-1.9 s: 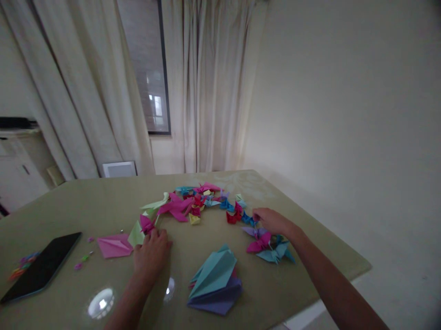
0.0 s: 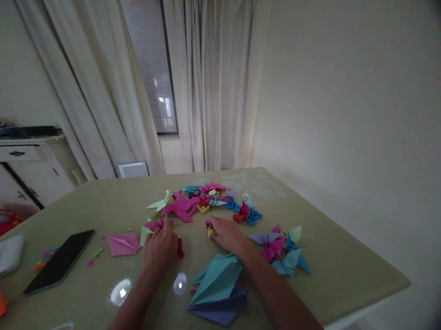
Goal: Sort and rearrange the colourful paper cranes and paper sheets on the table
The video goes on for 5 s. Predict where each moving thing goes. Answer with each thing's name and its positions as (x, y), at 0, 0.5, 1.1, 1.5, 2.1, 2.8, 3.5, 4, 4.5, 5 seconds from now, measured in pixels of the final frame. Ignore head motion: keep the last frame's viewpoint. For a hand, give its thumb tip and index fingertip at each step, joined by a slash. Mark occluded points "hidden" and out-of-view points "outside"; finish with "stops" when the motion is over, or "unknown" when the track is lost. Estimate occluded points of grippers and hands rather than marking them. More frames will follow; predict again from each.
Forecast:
light green paper plane: (145, 235) (131, 234) (133, 240) stops
red paper plane: (180, 247) (162, 250) (146, 244) (146, 244) (146, 244) (146, 244) hidden hidden (173, 241) (183, 231)
magenta paper crane: (156, 225) (161, 224) (190, 228) (202, 232) (216, 242) (271, 217) (279, 230) stops
small yellow origami boat: (210, 232) (212, 236) (229, 212) (240, 198) stops
left hand: (169, 232)/(171, 224) (160, 226)/(160, 228) (183, 228)/(185, 225) (194, 233)/(196, 230) (169, 240)/(168, 238) (162, 242)/(169, 239) (155, 238)/(159, 236) (160, 237)/(169, 227) (162, 237)/(170, 228) (179, 235)/(181, 231)
right hand: (212, 234)/(208, 225) (214, 238)/(214, 230) (230, 207)/(228, 195) (202, 233)/(200, 232) (224, 235)/(220, 227) (274, 218)/(272, 217) (207, 234)/(206, 235) (214, 227)/(214, 234) stops

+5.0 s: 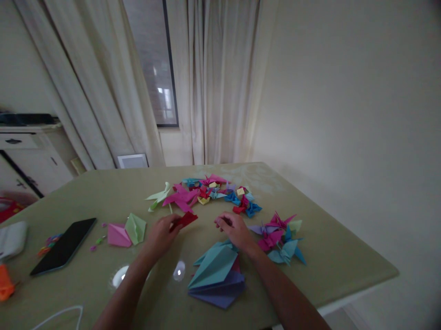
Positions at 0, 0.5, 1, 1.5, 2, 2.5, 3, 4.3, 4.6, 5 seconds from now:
pink paper plane: (118, 236) (118, 236) (141, 229) (173, 222) (178, 224) (201, 227) (209, 237) (197, 239) stops
light green paper plane: (136, 228) (129, 222) (178, 213) (198, 241) (192, 244) (193, 255) stops
red paper plane: (185, 220) (200, 258) stops
large magenta origami bird: (182, 197) (182, 197) (182, 197) (182, 197) (182, 197) (182, 197) (182, 197) (163, 197) (163, 198) (168, 195)
large light green origami bird: (159, 196) (159, 196) (159, 196) (159, 196) (159, 196) (159, 196) (159, 196) (168, 203) (166, 203) (164, 196)
left hand: (180, 225)/(182, 221) (162, 217)/(161, 213) (167, 214)/(170, 204) (196, 233)/(196, 236) (172, 225)/(174, 216) (188, 221)/(196, 218) (200, 228)/(202, 238) (162, 197)/(157, 198) (157, 201)/(154, 191) (164, 201)/(165, 195)
right hand: (215, 218)/(216, 225) (217, 217)/(217, 224) (217, 217)/(217, 224) (215, 219)/(213, 217) (207, 236)/(207, 234) (216, 218)/(210, 216) (218, 213)/(213, 215) (208, 240)/(205, 239) stops

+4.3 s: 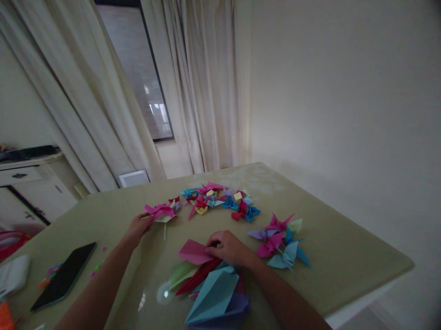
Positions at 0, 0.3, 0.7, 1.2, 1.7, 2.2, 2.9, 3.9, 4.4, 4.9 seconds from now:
large magenta origami bird: (160, 212) (160, 212) (165, 209) (154, 226) (144, 230) stops
large light green origami bird: (164, 218) (163, 218) (160, 210) (149, 226) (147, 231) stops
small pale yellow origami boat: (201, 210) (201, 210) (201, 210) (201, 210) (201, 210) (201, 210) (201, 210) (215, 225) (243, 210) (245, 205)
red paper crane: hidden hidden hidden (201, 201) (206, 205) (210, 208) (244, 209) (258, 221) stops
left hand: (158, 212)/(155, 214) (155, 217)/(152, 207) (162, 215)/(163, 209) (140, 240)/(152, 224) (197, 203)/(201, 193) (204, 209)/(206, 207) (199, 206)/(200, 204) (214, 222)/(214, 225) (201, 210)/(204, 203) (199, 206)/(204, 199)
right hand: (207, 252)/(204, 250) (206, 253)/(204, 251) (209, 250)/(202, 250) (205, 247)/(202, 247) (203, 247)/(201, 247) (211, 227)/(213, 207) (244, 206)/(241, 206) (217, 224)/(215, 213) (239, 208)/(236, 205) (223, 217)/(221, 210)

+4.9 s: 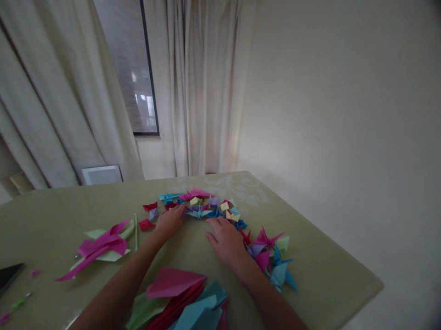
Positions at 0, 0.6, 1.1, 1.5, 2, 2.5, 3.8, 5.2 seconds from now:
narrow pink paper plane: (182, 215) (182, 215) (182, 215) hidden hidden hidden (162, 237) (170, 253)
light blue paper crane: (200, 214) (200, 205) (258, 210) (249, 242) stops
purple paper crane: (195, 208) (184, 208) (220, 243) (249, 273) stops
left hand: (180, 216)/(186, 207) (180, 213)/(180, 212) (220, 241)/(221, 240) (205, 212)/(205, 211) (190, 216)/(196, 211) (195, 218)/(200, 207) (163, 232)/(170, 228) (159, 228)/(161, 222)
right hand: (208, 232)/(205, 223) (200, 207)/(202, 206) (260, 201)/(257, 195) (263, 198)/(263, 192) (239, 201)/(238, 198) (222, 211)/(217, 205) (219, 213)/(216, 204) (190, 245)/(187, 249)

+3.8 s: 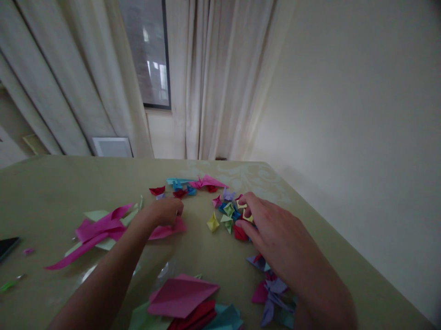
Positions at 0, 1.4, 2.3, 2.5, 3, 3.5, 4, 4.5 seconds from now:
narrow pink paper plane: (169, 230) (179, 266) (166, 280) stops
small light green origami piece: hidden (166, 215) (211, 208) (209, 205) (214, 205) (226, 212) stops
small red origami boat: hidden hidden hidden hidden hidden hidden (205, 208) (234, 202)
left hand: (171, 223)/(178, 219) (166, 217)/(169, 211) (209, 219)/(222, 210) (209, 207)/(221, 202) (190, 191)/(195, 193) (149, 217)/(154, 212) (200, 218)/(205, 206) (161, 197)/(164, 193)
right hand: (244, 222)/(240, 208) (203, 254)/(199, 257) (219, 208)/(208, 201) (217, 211)/(208, 213) (224, 205)/(219, 204) (234, 201)/(231, 195) (215, 210)/(210, 208) (245, 201)/(245, 198)

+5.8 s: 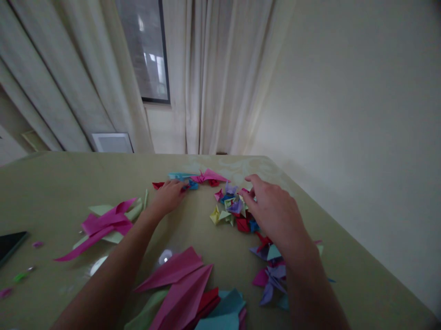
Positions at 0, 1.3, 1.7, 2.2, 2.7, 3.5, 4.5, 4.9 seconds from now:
blue paper crane: hidden (182, 203) (220, 210) (241, 228) (250, 251) stops
bright pink paper crane: (200, 178) (200, 178) (200, 178) (200, 178) (200, 178) (200, 178) (227, 201) (249, 213)
small dark red origami boat: (158, 185) (158, 185) (158, 185) (164, 191) (169, 196) (245, 211) stops
left hand: (183, 192)/(188, 186) (179, 200)/(185, 200) (223, 202)/(220, 192) (177, 187)/(179, 179) (170, 197)/(172, 196) (199, 200)/(207, 196) (224, 204)/(223, 207) (206, 190)/(200, 194)
right hand: (244, 191)/(246, 183) (245, 190)/(246, 191) (229, 203)/(225, 204) (250, 225)/(249, 230) (235, 219)/(233, 219) (249, 199)/(250, 204) (246, 190)/(241, 181) (260, 203)/(258, 210)

